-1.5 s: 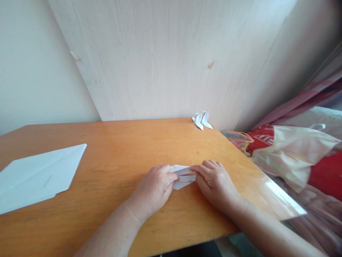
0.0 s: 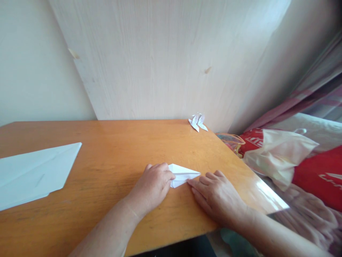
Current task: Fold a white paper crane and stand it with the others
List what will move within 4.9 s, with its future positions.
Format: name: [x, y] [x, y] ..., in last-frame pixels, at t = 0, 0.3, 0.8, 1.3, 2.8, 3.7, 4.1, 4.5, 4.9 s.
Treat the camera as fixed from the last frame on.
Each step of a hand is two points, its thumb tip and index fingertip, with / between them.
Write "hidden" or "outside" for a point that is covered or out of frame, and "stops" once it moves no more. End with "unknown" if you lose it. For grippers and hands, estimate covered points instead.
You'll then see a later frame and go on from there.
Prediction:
small diamond-shaped folded white paper: [176, 175] [176, 175] [176, 176] [177, 198] [173, 196] [173, 199] [171, 202] [170, 199] [170, 193]
left hand: [171, 180]/[174, 185] [170, 179]/[174, 184] [172, 182]/[174, 185] [178, 221]/[179, 212] [175, 224]/[180, 208] [173, 226]/[174, 211] [157, 227]/[156, 212] [174, 247]/[175, 224] [191, 242]/[187, 214]
right hand: [194, 190]/[192, 189] [199, 188]/[196, 186] [194, 192]/[193, 187] [193, 216]/[187, 208] [182, 216]/[178, 208] [179, 220]/[176, 209] [180, 219]/[175, 207] [180, 218]/[175, 207] [192, 198]/[181, 187]

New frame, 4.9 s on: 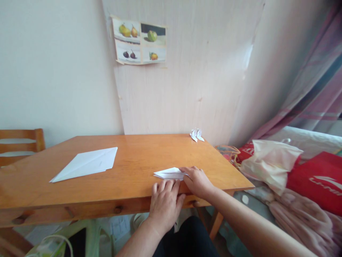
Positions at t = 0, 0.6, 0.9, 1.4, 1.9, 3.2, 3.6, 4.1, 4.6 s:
small diamond-shaped folded white paper: [173, 173] [174, 174] [173, 176] [176, 180] [176, 179] [175, 181] stops
left hand: [183, 194]/[182, 182] [173, 181]/[172, 177] [167, 181]/[172, 177] [167, 180]/[176, 180] [170, 185]/[175, 186] [173, 186]/[173, 189] [174, 189]/[173, 188] [171, 184]/[172, 189] [172, 184]/[171, 188]
right hand: [186, 175]/[179, 171] [182, 188]/[179, 189] [177, 198]/[171, 197] [186, 187]/[178, 182] [183, 188]/[179, 187] [181, 189]/[179, 188] [182, 186]/[181, 190] [182, 182]/[183, 186] [182, 182]/[183, 186]

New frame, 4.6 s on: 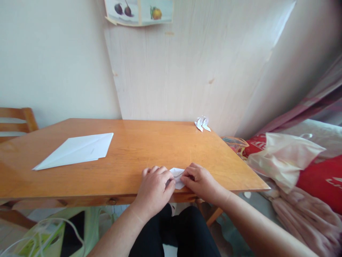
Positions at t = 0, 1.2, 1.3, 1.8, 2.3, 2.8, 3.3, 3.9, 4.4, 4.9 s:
left hand: [172, 180]/[172, 185] [171, 179]/[170, 184] [171, 181]/[171, 184] [169, 187]/[172, 184] [171, 183]/[171, 186] [170, 180]/[170, 184] [170, 182]/[170, 184] [170, 183]/[175, 176] [170, 182]/[174, 183] [174, 179]/[174, 183]
right hand: [184, 178]/[185, 183] [184, 178]/[187, 182] [184, 180]/[185, 183] [182, 187]/[179, 186] [183, 180]/[186, 187] [181, 179]/[185, 183] [182, 180]/[185, 183] [183, 180]/[186, 181] [182, 179]/[185, 180] [184, 180]/[187, 178]

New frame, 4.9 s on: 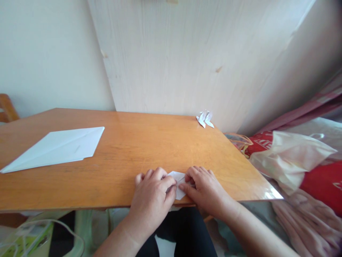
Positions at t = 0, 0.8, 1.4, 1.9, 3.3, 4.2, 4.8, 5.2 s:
left hand: [173, 186]/[173, 190] [171, 187]/[174, 188] [173, 186]/[174, 185] [170, 191]/[168, 191] [151, 190]/[151, 193] [171, 197]/[179, 182] [183, 208]/[178, 183] [180, 207]/[178, 181]
right hand: [184, 186]/[188, 184] [198, 180]/[196, 179] [174, 222]/[173, 182] [174, 230]/[173, 182] [177, 228]/[174, 182] [180, 230]/[178, 183] [199, 221]/[199, 182] [174, 225]/[176, 176]

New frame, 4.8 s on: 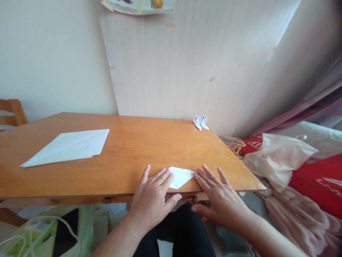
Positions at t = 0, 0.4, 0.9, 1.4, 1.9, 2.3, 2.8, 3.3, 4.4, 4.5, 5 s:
left hand: [180, 195]/[176, 176] [178, 196]/[176, 175] [178, 196]/[176, 177] [170, 188]/[178, 180] [170, 166]/[171, 169] [167, 175]/[174, 175] [165, 184]/[174, 181] [169, 182]/[170, 184] [167, 176]/[166, 182] stops
right hand: [194, 208]/[194, 175] [172, 208]/[174, 170] [187, 201]/[189, 172] [190, 190]/[186, 174] [188, 168]/[183, 166] [186, 167]/[184, 168] [184, 185]/[181, 183] [182, 180]/[183, 185] [180, 177]/[184, 182] stops

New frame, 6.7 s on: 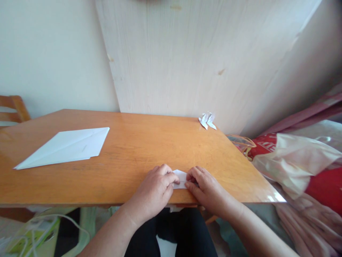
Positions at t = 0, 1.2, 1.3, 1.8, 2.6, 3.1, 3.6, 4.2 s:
left hand: [171, 184]/[179, 187] [170, 183]/[179, 186] [170, 182]/[179, 186] [173, 184]/[179, 186] [169, 194]/[175, 195] [177, 201]/[175, 202] [180, 205]/[175, 201] [185, 211]/[182, 192]
right hand: [189, 184]/[189, 184] [179, 203]/[180, 197] [179, 203]/[180, 198] [181, 204]/[179, 197] [181, 204]/[179, 198] [182, 207]/[183, 201] [187, 208]/[189, 201] [198, 207]/[196, 195]

